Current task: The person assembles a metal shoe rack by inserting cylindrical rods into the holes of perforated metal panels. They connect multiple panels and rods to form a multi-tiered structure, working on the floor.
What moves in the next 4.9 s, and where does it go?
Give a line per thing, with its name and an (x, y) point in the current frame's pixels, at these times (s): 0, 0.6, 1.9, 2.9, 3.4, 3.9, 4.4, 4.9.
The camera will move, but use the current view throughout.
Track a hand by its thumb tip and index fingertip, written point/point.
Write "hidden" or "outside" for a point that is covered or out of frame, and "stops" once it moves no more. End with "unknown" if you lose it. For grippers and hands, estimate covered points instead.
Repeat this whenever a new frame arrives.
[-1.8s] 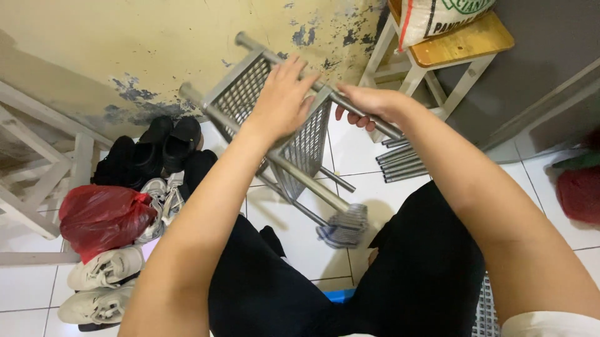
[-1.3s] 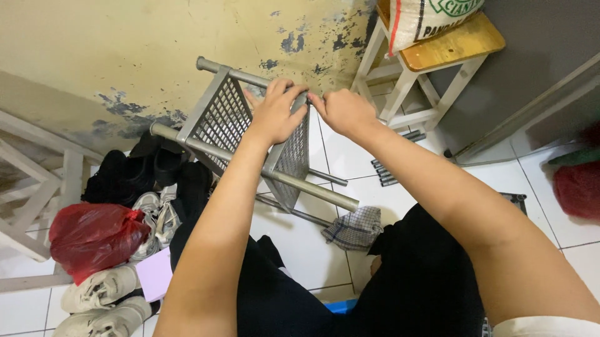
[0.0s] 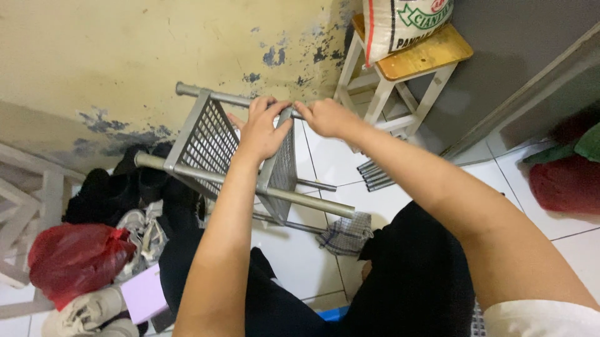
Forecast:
gray perforated shoe rack: (239, 150) (245, 152) (238, 152) (214, 154) stops
gray metal rod: (328, 123) (333, 123) (348, 119) (386, 147) (394, 149) (396, 144) (395, 138) hidden
gray metal rod: (312, 202) (319, 205) (316, 195) (302, 128) stops
gray metal rod: (307, 227) (307, 227) (309, 229) (307, 189) stops
gray metal rod: (317, 185) (317, 185) (318, 185) (304, 156) (299, 147) stops
left hand: (289, 122)/(291, 106) (296, 123)/(296, 108) (289, 121)/(287, 104) (357, 115)/(348, 122) (390, 153)/(387, 148) (373, 161)/(373, 155) (379, 158)/(379, 149) (366, 150)/(372, 145)
right hand: (293, 106)/(310, 130) (299, 102)/(319, 126) (312, 116)/(327, 123) (382, 156)/(381, 145) (391, 160)/(388, 152) (409, 157)/(398, 150) (404, 146)/(395, 141) (379, 128)/(375, 113)

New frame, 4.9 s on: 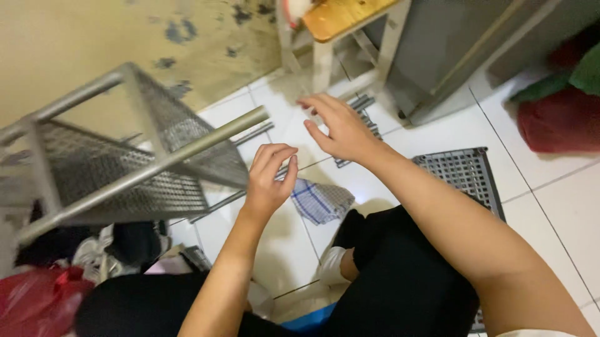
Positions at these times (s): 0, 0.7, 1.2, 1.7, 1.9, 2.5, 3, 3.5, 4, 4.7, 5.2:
gray perforated shoe rack: (131, 159) (163, 137) (173, 127) (168, 131) (165, 129) (166, 125) (152, 122) (163, 133) stops
gray metal rod: (220, 134) (229, 135) (242, 143) (236, 136) (241, 139) (243, 140) (254, 124) (318, 132) (342, 107) (359, 115) (349, 105)
gray metal rod: (272, 176) (277, 174) (281, 176) (280, 173) (283, 174) (284, 173) (281, 158) stops
gray metal rod: (253, 134) (256, 134) hidden hidden hidden hidden (259, 118) stops
left hand: (295, 157)/(299, 151) (183, 182)/(156, 172) (198, 181)/(164, 171) (203, 180)/(164, 167) (208, 176)/(164, 166) (209, 176)/(170, 162) (191, 165)/(155, 152) (210, 144)/(177, 124) (346, 136)/(331, 113) (338, 129)/(342, 117) (339, 117)/(341, 106)
right hand: (306, 125)/(297, 104) (171, 160)/(191, 153) (183, 175)/(217, 168) (201, 170)/(217, 168) (204, 176)/(213, 166) (209, 172)/(218, 165) (226, 154)/(246, 148) (301, 109)/(300, 107) (345, 102)/(349, 97) (373, 116)/(370, 107) (353, 110)/(351, 99)

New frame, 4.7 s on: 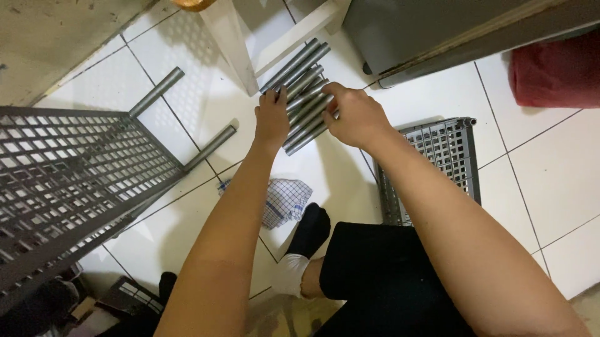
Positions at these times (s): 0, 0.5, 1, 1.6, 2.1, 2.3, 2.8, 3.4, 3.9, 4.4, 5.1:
gray perforated shoe rack: (70, 187) (70, 187) (70, 187) outside outside outside (34, 258) (56, 263) (57, 243) (79, 218) (98, 198)
gray metal rod: (307, 97) (289, 110) hidden hidden hidden hidden hidden hidden hidden hidden hidden
gray metal rod: (210, 148) (210, 148) (210, 148) (249, 170) (247, 105) (249, 117) (217, 135) (232, 170) (248, 168) (262, 161) (269, 164)
gray metal rod: (157, 93) (157, 93) (157, 93) (206, 140) (167, 112) (189, 108) (217, 204) (255, 239) (260, 232) (270, 222) (276, 215)
left hand: (280, 111)/(283, 91) (276, 123)/(276, 107) (114, 217)/(56, 244) (65, 300)/(48, 303) outside outside outside/(92, 315) outside outside outside/(108, 336) (179, 331)/(150, 316)
right hand: (328, 114)/(323, 93) (296, 120)/(290, 97) (134, 287)/(103, 283) (223, 256)/(189, 225) (214, 235)/(193, 207) (196, 264)/(195, 232) (139, 318)/(145, 288) outside outside/(150, 330) outside/(176, 306) (173, 306)/(229, 297)

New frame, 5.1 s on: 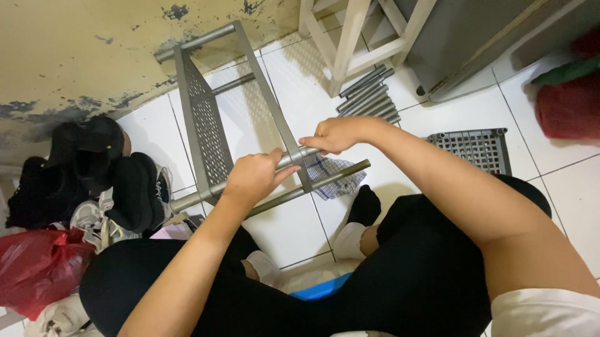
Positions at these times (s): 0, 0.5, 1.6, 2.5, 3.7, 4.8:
gray perforated shoe rack: (234, 122) (236, 122) (210, 126) stops
gray metal rod: (339, 140) (356, 127) (372, 97) hidden hidden hidden
gray metal rod: (339, 175) (340, 170) (333, 153) stops
left hand: (295, 171)/(275, 165) (297, 173)/(309, 150) (358, 104)/(358, 100) (359, 121)/(343, 95) (362, 112)/(350, 91) (365, 121)/(368, 96)
right hand: (303, 144)/(330, 160) (324, 116)/(356, 135) (393, 97)/(388, 93) (369, 103)/(355, 73) (385, 76)/(391, 65) (386, 122)/(386, 120)

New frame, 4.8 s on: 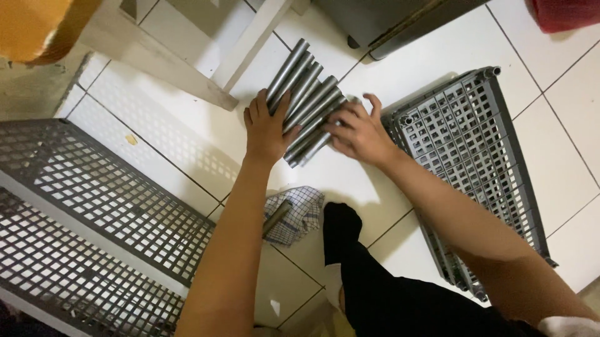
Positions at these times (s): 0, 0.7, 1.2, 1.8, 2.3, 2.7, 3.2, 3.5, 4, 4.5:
gray perforated shoe rack: (89, 225) (89, 225) (89, 225) (89, 225) (89, 225) (89, 225) (89, 225) (89, 225) (89, 225) (115, 221)
gray metal rod: (276, 218) (276, 218) (276, 218) (276, 218) (276, 218) (276, 218) (276, 218) (276, 218) (276, 218) (265, 239)
bunch of gray metal rods: (307, 105) (310, 104) (317, 101) (316, 98) (307, 100) (303, 103) (305, 104) (304, 116) (298, 237) (298, 237)
left hand: (299, 128)/(287, 92) (292, 114)/(277, 88) (306, 110)/(301, 79) (302, 117)/(292, 80) (270, 126)/(245, 124) (264, 136)/(258, 134) (273, 131)/(258, 131) (294, 141)/(266, 129) (195, 267)/(189, 263) (226, 319)/(211, 314)
right hand: (329, 137)/(328, 131) (339, 128)/(336, 112) (340, 140)/(345, 119) (339, 124)/(353, 106) (331, 89)/(330, 69) (310, 67)/(309, 49) (314, 68)/(310, 47) (311, 106)/(305, 84) outside outside

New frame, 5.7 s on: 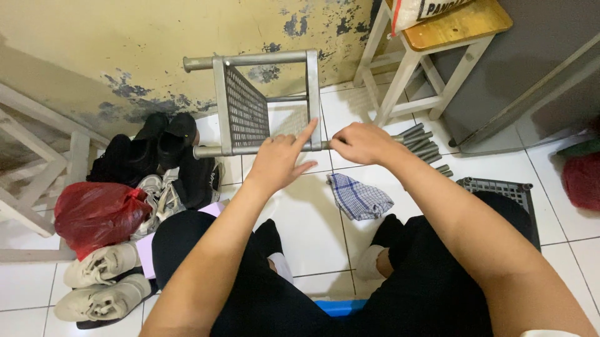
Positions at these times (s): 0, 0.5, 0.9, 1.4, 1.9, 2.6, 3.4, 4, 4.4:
gray perforated shoe rack: (265, 108) (260, 95) (276, 98) (269, 95) (272, 91) (269, 90) (268, 91) (260, 83) (266, 83)
gray metal rod: (361, 143) (364, 128) (369, 120) (371, 107) (369, 105) (368, 97) (370, 98) (383, 115) (381, 117)
left hand: (315, 164)/(315, 120) (312, 139)/(316, 99) (326, 121)/(322, 85) (322, 114)/(293, 110) (324, 112)/(295, 107) (320, 111)/(291, 106) (321, 110)/(292, 105) (310, 105)/(300, 85) (362, 131)/(356, 125)
right hand: (329, 144)/(343, 155) (325, 121)/(343, 134) (331, 102)/(356, 119) (333, 95)/(350, 104) (328, 86)/(349, 110) (330, 83)/(352, 101) (333, 88)/(352, 107) (361, 84)/(371, 113) (381, 108)/(386, 99)

